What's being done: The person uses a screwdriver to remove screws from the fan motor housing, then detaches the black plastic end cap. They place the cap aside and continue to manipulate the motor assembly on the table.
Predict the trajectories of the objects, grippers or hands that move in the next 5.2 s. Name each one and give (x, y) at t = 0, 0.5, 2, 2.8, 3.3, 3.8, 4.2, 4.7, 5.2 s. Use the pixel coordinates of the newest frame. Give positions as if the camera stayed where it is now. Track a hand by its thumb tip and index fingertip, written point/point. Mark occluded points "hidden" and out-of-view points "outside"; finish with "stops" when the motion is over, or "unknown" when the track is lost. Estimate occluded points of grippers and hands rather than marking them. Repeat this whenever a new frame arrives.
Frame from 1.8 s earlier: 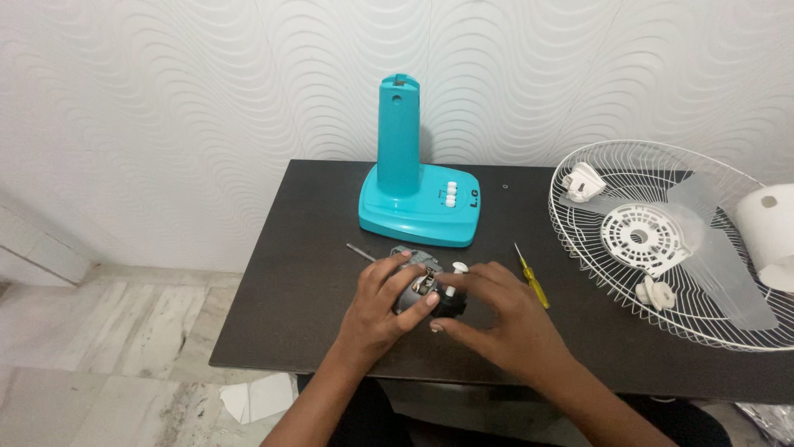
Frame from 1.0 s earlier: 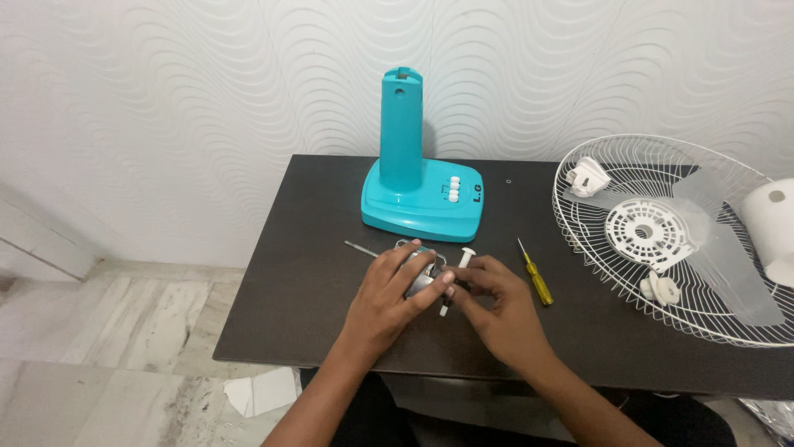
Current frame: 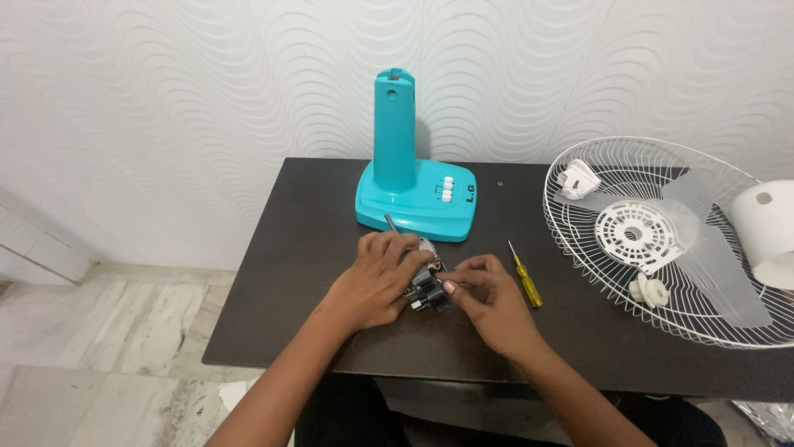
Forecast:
grey fan motor with black end cap and white knob: (421, 273) (422, 266) (422, 262) (435, 279) (440, 273) (436, 271) (434, 269) (433, 275) (413, 258)
left hand: (407, 292)/(432, 254) (399, 279)/(431, 264) (410, 283)/(413, 259) (410, 281)/(423, 267) (416, 290)/(426, 264) (410, 280)/(421, 259) (410, 279)/(418, 257) (407, 278)/(414, 264) (373, 266)/(382, 253)
right hand: (446, 287)/(438, 277) (433, 298)/(433, 299) (437, 300)/(429, 288) (419, 324)/(426, 291) (425, 311)/(425, 280) (433, 305)/(422, 278) (437, 303)/(420, 278) (493, 289)/(484, 261) (486, 281)/(480, 255)

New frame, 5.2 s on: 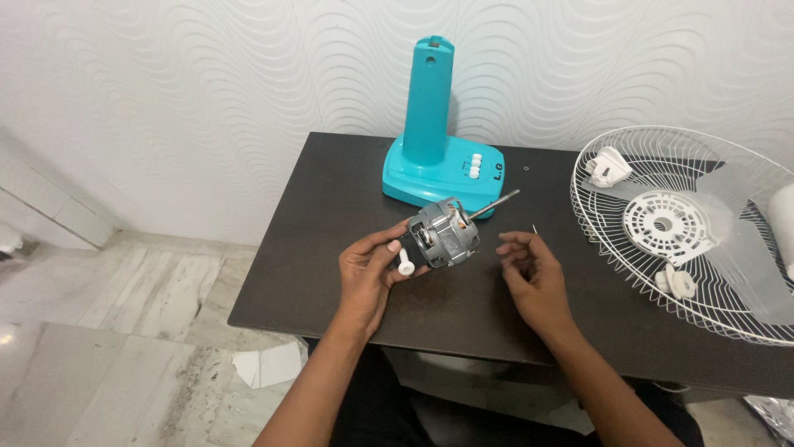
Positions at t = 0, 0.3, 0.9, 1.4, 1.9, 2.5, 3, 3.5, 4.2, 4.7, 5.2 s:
grey fan motor with black end cap and white knob: (438, 236) (428, 230) (434, 236) (445, 245) (480, 254) (473, 250) (472, 252) (474, 249) (474, 248) (476, 256) (485, 258)
left hand: (397, 241)/(407, 229) (388, 237)/(398, 225) (397, 240)/(407, 231) (411, 244)/(418, 236) (444, 245)/(457, 238) (449, 246)/(458, 235) (453, 252)/(457, 242) (460, 255)/(462, 245) (461, 257)/(463, 248) stops
right hand: (507, 265)/(502, 238) (466, 273)/(465, 257) (473, 264)/(471, 259) (497, 276)/(490, 268) (683, 136)/(690, 126) (477, 257)/(477, 245) (472, 256)/(474, 247) (475, 255)/(476, 251) (478, 262)/(475, 254) (475, 263)/(473, 255) (514, 241)/(517, 234)

